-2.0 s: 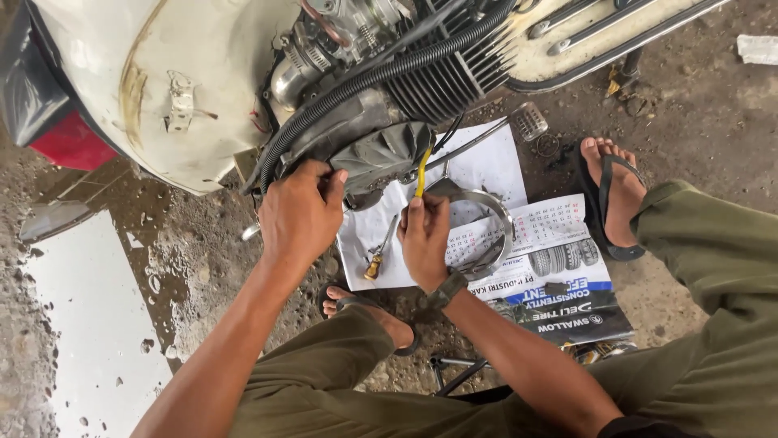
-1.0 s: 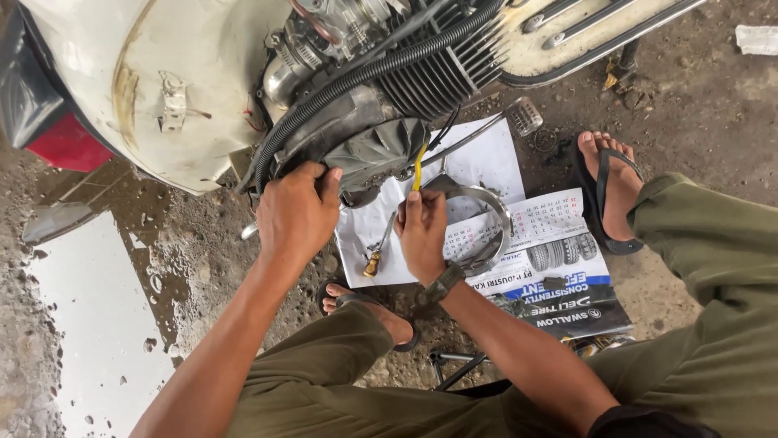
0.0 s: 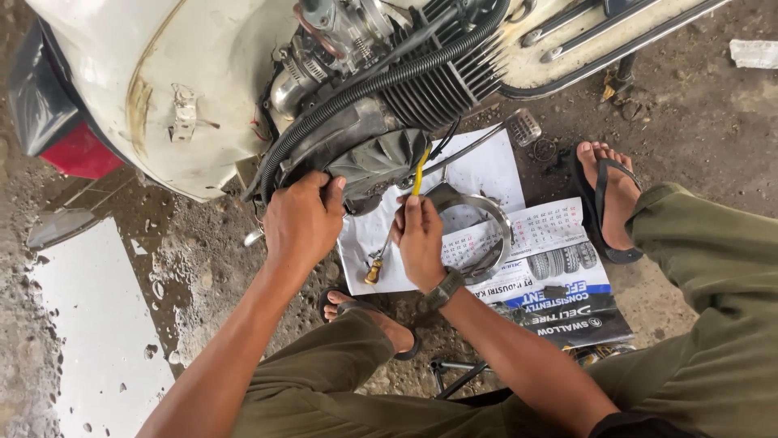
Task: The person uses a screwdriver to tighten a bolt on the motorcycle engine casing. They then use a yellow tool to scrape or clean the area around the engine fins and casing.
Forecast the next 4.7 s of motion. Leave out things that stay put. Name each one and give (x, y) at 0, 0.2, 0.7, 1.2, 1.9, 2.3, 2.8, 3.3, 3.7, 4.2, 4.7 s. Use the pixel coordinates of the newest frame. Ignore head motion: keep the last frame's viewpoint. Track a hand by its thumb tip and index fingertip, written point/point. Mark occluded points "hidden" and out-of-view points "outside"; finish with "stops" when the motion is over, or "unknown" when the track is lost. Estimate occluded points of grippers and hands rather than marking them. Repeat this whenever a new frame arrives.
left hand: (340, 183)/(330, 188) (339, 181)/(331, 183) (338, 181)/(332, 183) (339, 180)/(332, 183) (338, 181)/(331, 184) (342, 181)/(342, 194) stops

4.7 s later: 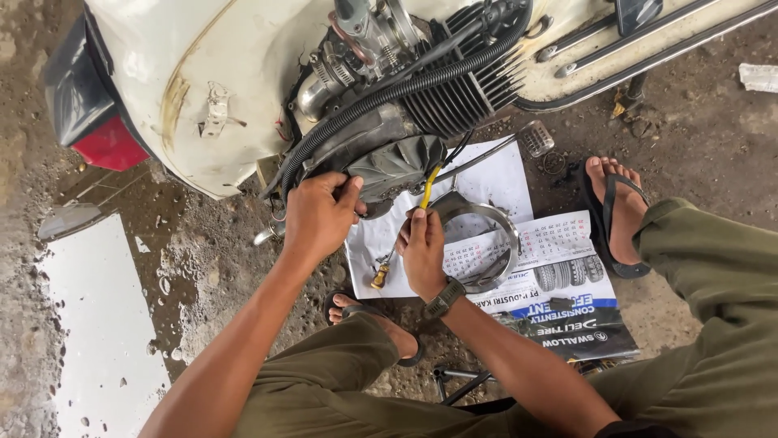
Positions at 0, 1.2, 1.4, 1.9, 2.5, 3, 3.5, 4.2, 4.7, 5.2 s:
yellow-handled wire brush: (427, 196) (434, 180) (428, 190) (435, 180) (429, 185) (442, 182) (430, 188) (431, 185) (433, 179) (430, 185)
right hand: (424, 210)/(406, 217) (433, 194)/(415, 201) (425, 204)/(409, 211) (433, 193)/(415, 200) (428, 201)/(411, 208) (438, 197)/(421, 203) (429, 201)/(413, 206) (433, 198)/(417, 209) (437, 192)/(418, 202) (432, 200)/(414, 210)

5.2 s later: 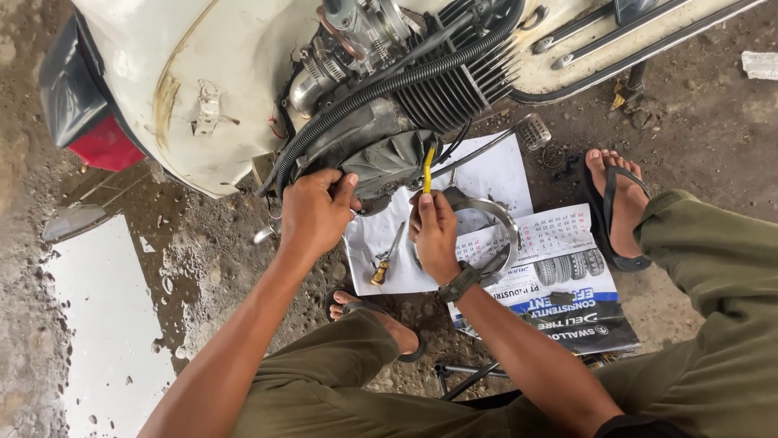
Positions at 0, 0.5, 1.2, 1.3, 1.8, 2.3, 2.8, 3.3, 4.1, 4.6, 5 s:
yellow-handled wire brush: (427, 180) (432, 172) (432, 166) (431, 174) (432, 172) (451, 159) (445, 150) (470, 138) (461, 136) (453, 137) (450, 140)
right hand: (428, 195)/(411, 206) (434, 185)/(416, 198) (437, 178)/(419, 189) (437, 185)/(420, 195) (437, 183)/(420, 195) (456, 170)/(443, 176) (459, 163)/(456, 166) (491, 148)/(486, 151) (483, 148)/(479, 143) (473, 148)/(468, 149) (467, 150)/(466, 148)

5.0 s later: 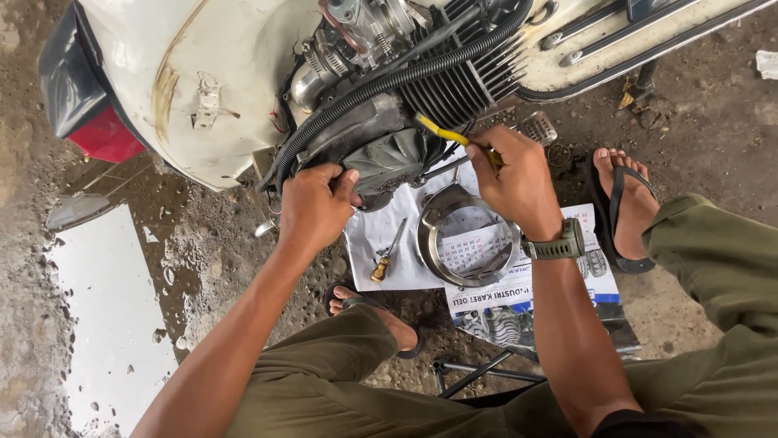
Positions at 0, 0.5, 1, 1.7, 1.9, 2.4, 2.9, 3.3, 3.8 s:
yellow-handled wire brush: (453, 136) (455, 138) (471, 139) (453, 149) (453, 134) (448, 132) (456, 137) (456, 136) (464, 132)
left hand: (354, 178)/(356, 193) (355, 177)/(357, 193) (355, 180)/(356, 193) (354, 178)/(358, 197) (353, 177)/(359, 195) (354, 176)/(357, 195) (352, 176)/(357, 188) (352, 178)/(360, 188) (417, 158)/(419, 181)
right hand: (471, 146)/(469, 145) (474, 153)/(474, 155) (498, 152)/(497, 140) (474, 164)/(473, 164) (472, 152)/(470, 151) (467, 151)/(463, 149) (480, 150)/(477, 150) (480, 149)/(475, 146) (487, 146)/(481, 140)

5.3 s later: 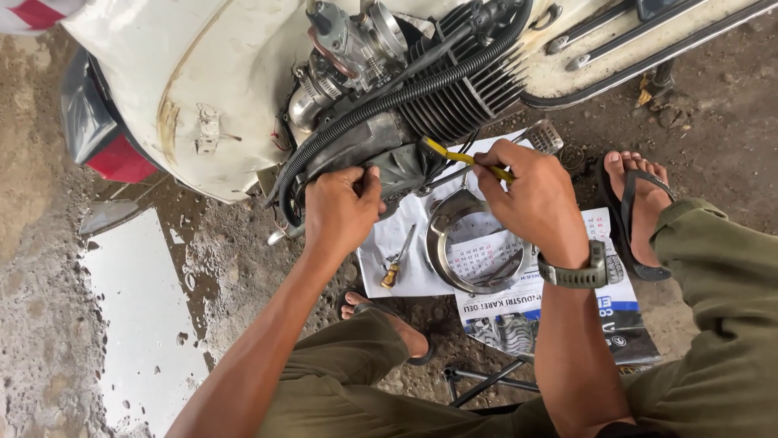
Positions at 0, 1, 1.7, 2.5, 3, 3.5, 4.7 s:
yellow-handled wire brush: (463, 158) (489, 150) (454, 155) (439, 180) (440, 188) (440, 179) (456, 151)
left hand: (372, 175)/(383, 198) (377, 182)/(379, 199) (356, 184)/(362, 201) (364, 189)/(370, 208) (363, 186)/(370, 204) (365, 189)/(373, 208) (366, 185)/(374, 196)
right hand: (480, 170)/(481, 166) (512, 162)/(507, 162) (462, 171)/(464, 170) (443, 191)/(443, 198) (444, 198)/(445, 204) (442, 189)/(444, 196) (460, 167)/(461, 173)

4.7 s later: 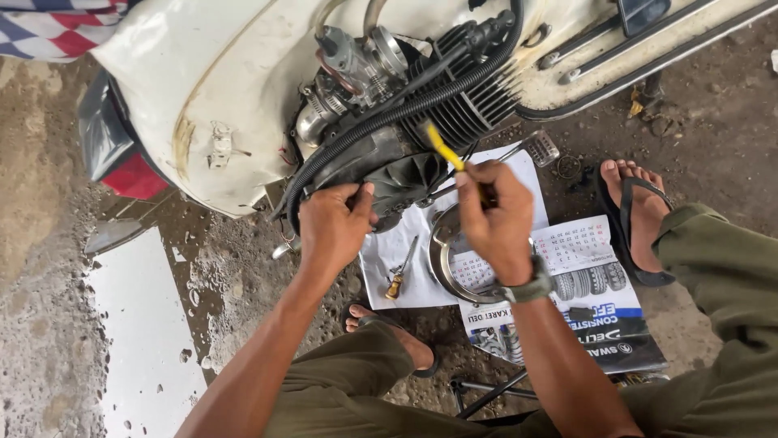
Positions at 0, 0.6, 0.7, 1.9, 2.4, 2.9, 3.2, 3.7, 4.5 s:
yellow-handled wire brush: (455, 159) (453, 181) (461, 178) (425, 188) (431, 194) (426, 191) (430, 187) (439, 194) (447, 186)
left hand: (370, 195)/(377, 205) (370, 195)/(377, 205) (370, 194)/(376, 202) (373, 189)/(381, 205) (374, 188)/(382, 201) (373, 189)/(381, 201) (381, 183)/(392, 196) (389, 180)/(393, 187) (364, 198)/(356, 209)
right hand: (459, 175)/(461, 180) (467, 199)/(472, 195) (477, 191)/(479, 190) (430, 198)/(433, 204) (438, 204)/(439, 211) (432, 201)/(434, 209) (436, 197)/(439, 204) (443, 203)/(446, 209) (461, 199)/(467, 199)

